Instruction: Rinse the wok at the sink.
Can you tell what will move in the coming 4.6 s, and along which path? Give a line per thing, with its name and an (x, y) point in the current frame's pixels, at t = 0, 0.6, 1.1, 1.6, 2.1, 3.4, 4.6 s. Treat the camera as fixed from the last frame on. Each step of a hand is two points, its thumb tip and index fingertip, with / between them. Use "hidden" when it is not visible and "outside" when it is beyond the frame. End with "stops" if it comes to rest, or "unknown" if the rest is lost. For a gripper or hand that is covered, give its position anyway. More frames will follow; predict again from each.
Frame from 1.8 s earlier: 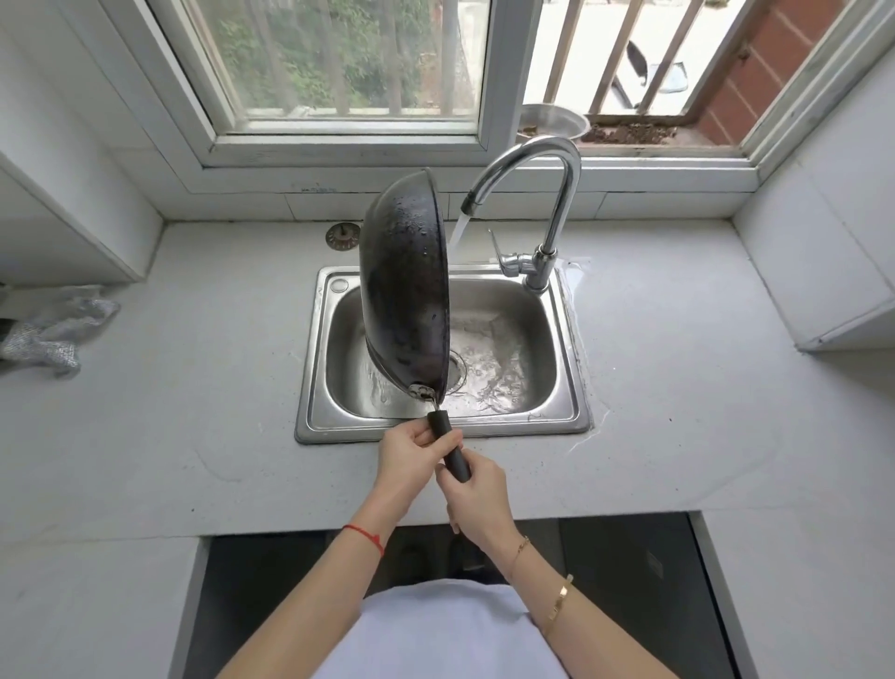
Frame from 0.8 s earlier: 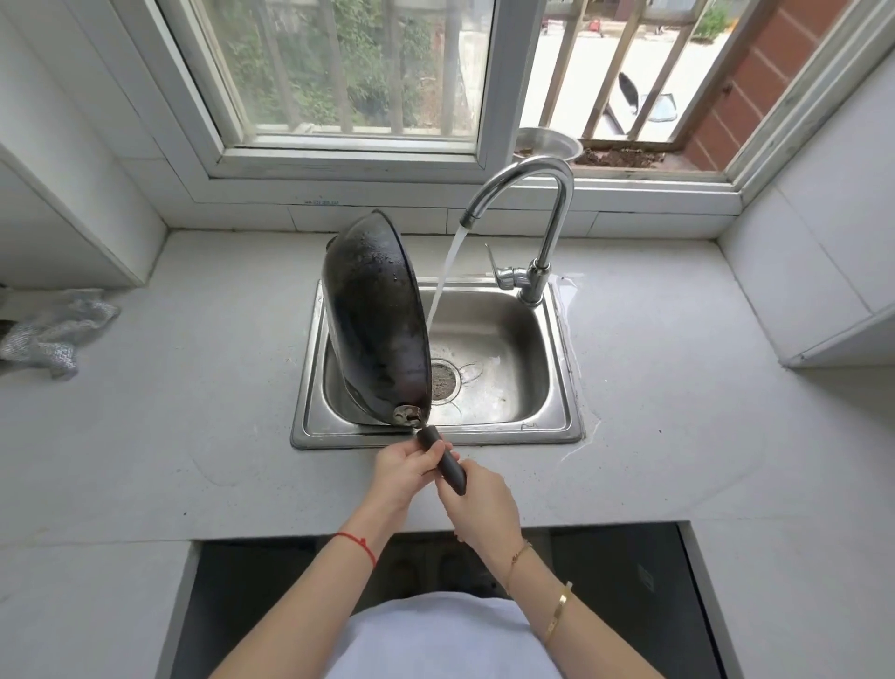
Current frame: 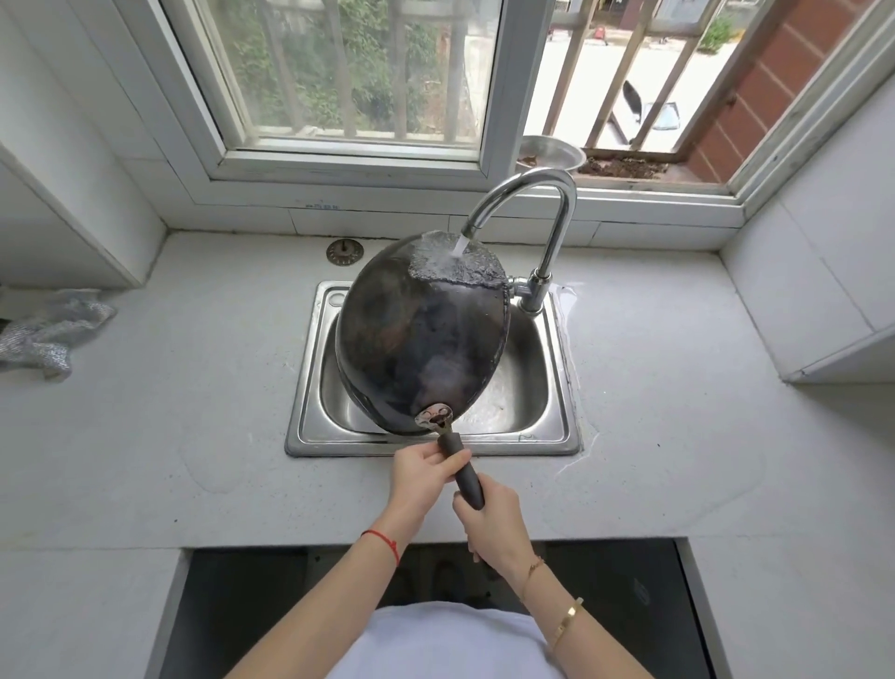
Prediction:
black wok: (422, 333) (433, 317) (432, 319) (434, 319) (435, 318) (431, 322) (413, 325)
left hand: (471, 455)/(463, 446) (460, 433)/(452, 426) (464, 443)/(456, 440) (466, 441)/(459, 441) (464, 441)/(462, 441) (457, 446)/(457, 442) (465, 449)/(456, 443)
right hand: (456, 492)/(455, 489) (443, 470)/(443, 476) (438, 464)/(437, 472) (441, 462)/(440, 471) (442, 462)/(442, 468) (434, 469)/(433, 474) (447, 483)/(449, 473)

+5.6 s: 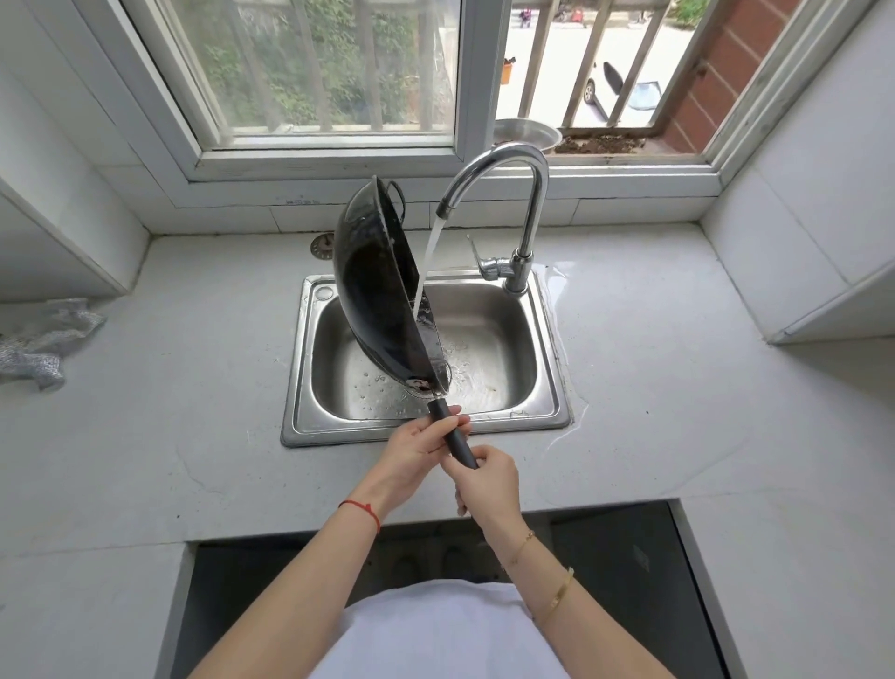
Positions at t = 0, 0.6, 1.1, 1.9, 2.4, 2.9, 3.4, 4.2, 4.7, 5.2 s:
black wok: (386, 288) (388, 317) (404, 329) (414, 325) (383, 314) (391, 325) (357, 319) (347, 311) (357, 317) (383, 314)
left hand: (457, 421)/(465, 413) (438, 426)/(454, 423) (447, 446)/(458, 443) (449, 451)/(461, 442) (440, 443)/(446, 442) (445, 454)/(456, 443) (421, 434)/(439, 429) (418, 428)/(424, 437) (435, 444)/(431, 455) (430, 432)/(428, 442)
right hand: (443, 456)/(452, 467) (428, 467)/(432, 481) (431, 478)/(432, 488) (431, 474)/(432, 496) (422, 470)/(427, 497) (432, 479)/(432, 499) (412, 495)/(420, 506) (393, 474)/(410, 482) (416, 476)/(419, 479) (412, 472)/(418, 484)

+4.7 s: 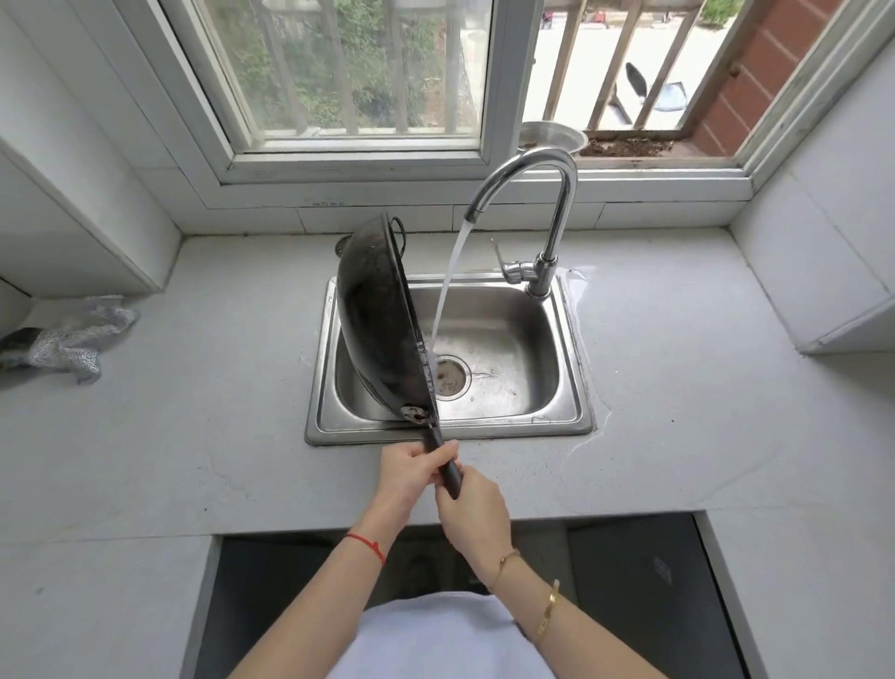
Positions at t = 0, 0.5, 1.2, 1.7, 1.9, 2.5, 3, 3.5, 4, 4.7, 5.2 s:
black wok: (383, 319) (408, 317) (423, 327) (432, 321) (441, 312) (443, 306) (442, 306) (434, 302) (406, 309) (423, 316) (428, 335)
left hand: (458, 447)/(454, 458) (453, 435)/(451, 446) (463, 442)/(461, 440) (468, 432)/(464, 433) (471, 419)/(469, 422) (473, 409)/(469, 414) (468, 416)/(463, 417) (471, 416)/(459, 417) (469, 430)/(465, 434) (480, 443)/(484, 433) (469, 461)/(479, 451)
right hand: (439, 479)/(442, 482) (435, 475)/(441, 487) (439, 470)/(442, 488) (446, 464)/(447, 485) (446, 452)/(449, 471) (450, 445)/(451, 462) (449, 445)/(451, 466) (444, 442)/(448, 466) (451, 459)/(454, 476) (458, 456)/(469, 466) (448, 477)/(447, 489)

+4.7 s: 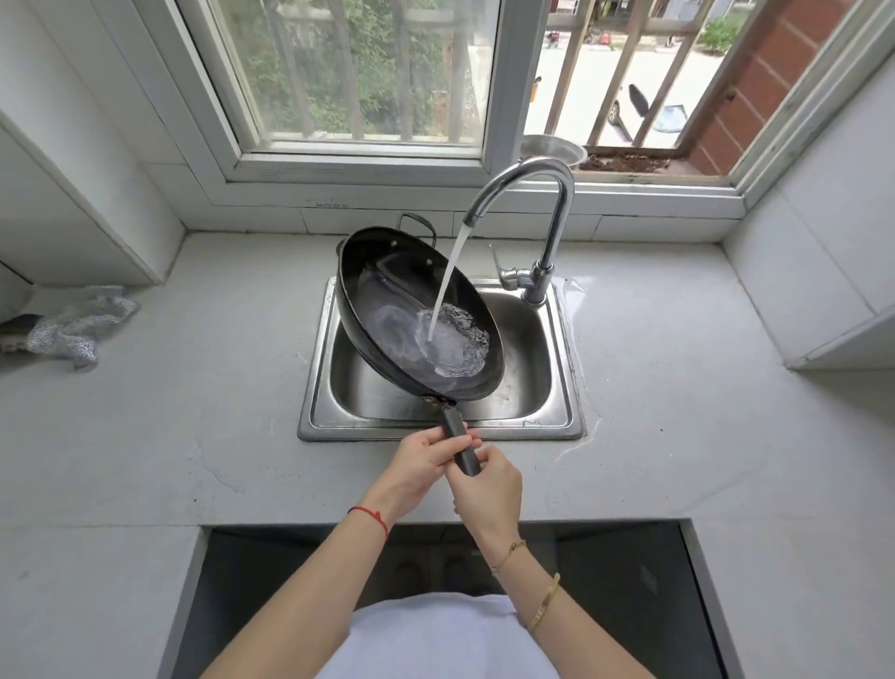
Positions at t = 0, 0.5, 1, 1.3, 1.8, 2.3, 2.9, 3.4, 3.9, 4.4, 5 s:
black wok: (420, 315) (423, 335) (422, 339) stops
left hand: (470, 442)/(475, 433) (459, 460)/(469, 451) (459, 465)/(465, 458) (456, 470)/(460, 463) stops
right hand: (448, 454)/(458, 464) (438, 475)/(437, 487) (435, 484)/(434, 494) (430, 486)/(429, 497) (441, 480)/(456, 489) (489, 316)/(496, 296) (496, 270)/(491, 241) (497, 271)/(494, 242) (493, 267)/(506, 233) (507, 328)/(510, 319) (436, 488)/(452, 487)

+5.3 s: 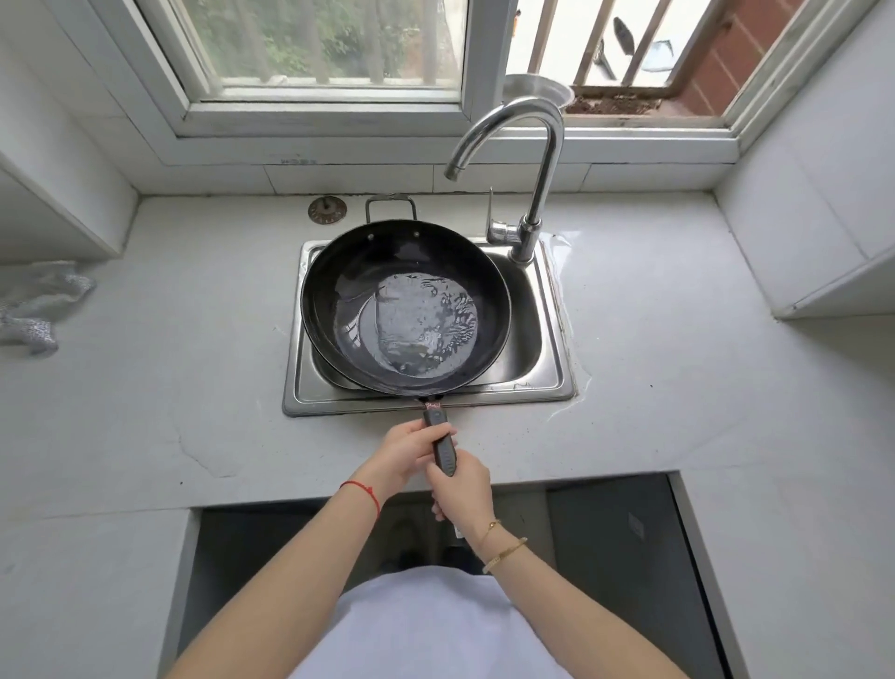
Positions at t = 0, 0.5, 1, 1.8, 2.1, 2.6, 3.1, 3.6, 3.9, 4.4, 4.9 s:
black wok: (406, 308) (408, 311) (385, 292) (385, 287) (351, 290) (358, 272) (359, 265) (374, 264) (394, 272) (406, 281) (405, 281)
left hand: (453, 431)/(453, 429) (456, 432)/(463, 425) (458, 422)/(459, 412) (453, 416)/(463, 404) (431, 422)/(446, 407) (432, 406)/(436, 411) (432, 400)/(432, 406) (445, 403)/(434, 410) (437, 406)/(440, 408) (448, 413)/(452, 414) (447, 414)/(448, 411)
right hand: (433, 460)/(431, 469) (437, 461)/(438, 469) (444, 458)/(444, 470) (441, 449)/(443, 463) (428, 467)/(431, 477) (415, 456)/(423, 471) (415, 435)/(421, 439) (420, 440)/(426, 457) (419, 448)/(428, 460) (429, 445)/(436, 460) (437, 446)/(438, 454)

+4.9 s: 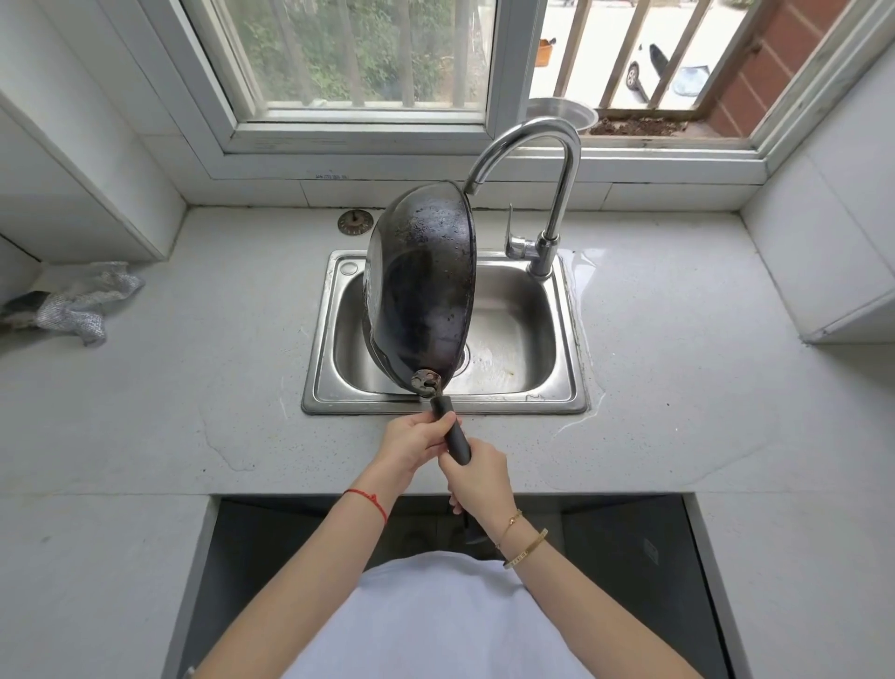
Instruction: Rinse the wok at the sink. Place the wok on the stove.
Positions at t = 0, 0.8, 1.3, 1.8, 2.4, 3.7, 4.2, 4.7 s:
black wok: (421, 288) (423, 290) (391, 293) (358, 314) (341, 352) outside outside hidden
left hand: (455, 418)/(457, 416) (454, 419)/(458, 420) (445, 418)/(456, 421) (441, 433)/(442, 424) (409, 517)/(414, 512) outside outside outside
right hand: (444, 449)/(445, 457) (433, 459)/(441, 473) (431, 463)/(444, 476) (425, 462)/(429, 478) (388, 546)/(382, 573) outside outside outside

